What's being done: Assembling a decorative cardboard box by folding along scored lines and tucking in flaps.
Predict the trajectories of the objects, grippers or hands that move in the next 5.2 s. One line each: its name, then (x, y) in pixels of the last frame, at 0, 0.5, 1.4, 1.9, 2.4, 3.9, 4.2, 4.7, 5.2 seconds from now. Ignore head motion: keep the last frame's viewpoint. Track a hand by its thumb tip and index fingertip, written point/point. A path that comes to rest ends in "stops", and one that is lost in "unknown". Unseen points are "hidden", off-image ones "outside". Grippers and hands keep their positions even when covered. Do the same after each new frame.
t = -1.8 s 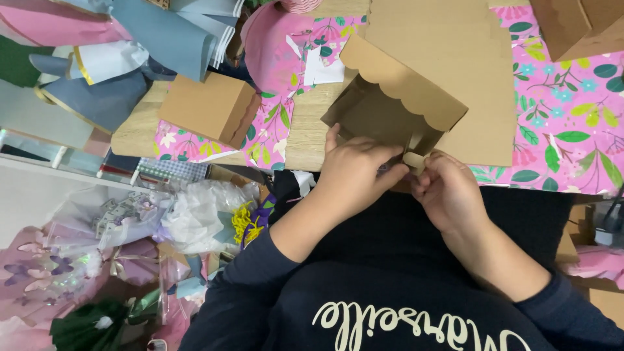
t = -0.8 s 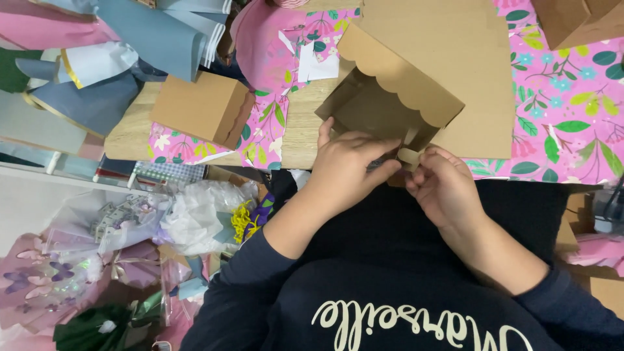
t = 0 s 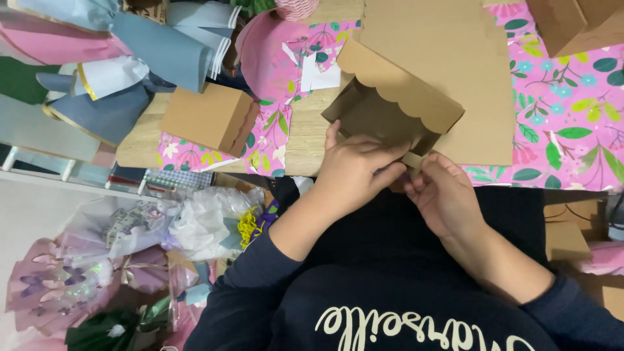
open brown cardboard box with scalloped lid: (392, 105) (390, 104) (387, 97) (389, 93) (389, 88) (381, 92) (392, 87) (418, 99) (412, 96)
left hand: (402, 165)/(405, 149) (404, 167)/(409, 153) (404, 168)/(396, 154) (397, 162)/(402, 154) (402, 158)/(406, 150) (380, 149)/(383, 152) (393, 164)/(383, 153) (368, 144)/(364, 132) (395, 148)/(379, 144)
right hand: (425, 160)/(422, 171) (420, 166)/(417, 172) (412, 167)/(413, 159) (413, 161)/(424, 147) (417, 163)/(423, 149) (401, 164)/(406, 146) (437, 142)/(426, 135) (391, 148)/(399, 136) (408, 137)/(397, 139)

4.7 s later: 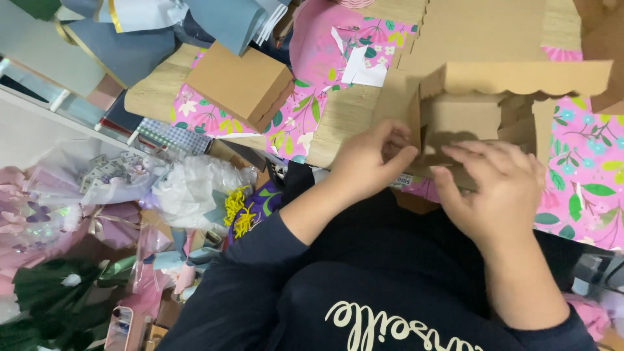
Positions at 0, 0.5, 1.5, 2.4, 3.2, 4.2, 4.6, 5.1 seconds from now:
open brown cardboard box with scalloped lid: (478, 119) (472, 114) (478, 118) (471, 98) (491, 113) (489, 124) (491, 125) (486, 126)
left hand: (413, 152)/(408, 138) (441, 163)/(419, 154) (418, 153)/(410, 161) (444, 135)/(436, 154) (452, 151)/(448, 168) (444, 175)/(441, 176) (447, 175)/(448, 170) (444, 170)/(443, 172)
right hand: (435, 161)/(445, 151) (455, 154)/(439, 153) (446, 160)/(444, 162) (483, 143)/(480, 159) (475, 172)/(481, 176) (472, 171)/(465, 185) (471, 187)/(480, 172) (464, 185)/(471, 177)

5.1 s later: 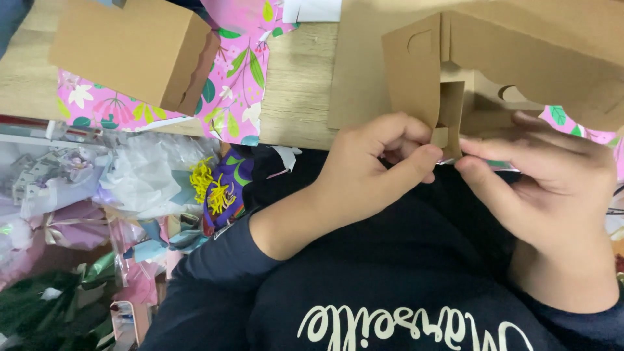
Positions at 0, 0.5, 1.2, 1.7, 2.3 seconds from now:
left hand: (435, 153)/(433, 153) (423, 153)/(412, 137) (399, 125)/(406, 120) (392, 108)/(416, 100) (417, 107)/(419, 110)
right hand: (458, 157)/(467, 147) (451, 151)/(447, 145) (418, 126)/(432, 134) (418, 110)/(419, 114) (400, 102)/(407, 91)

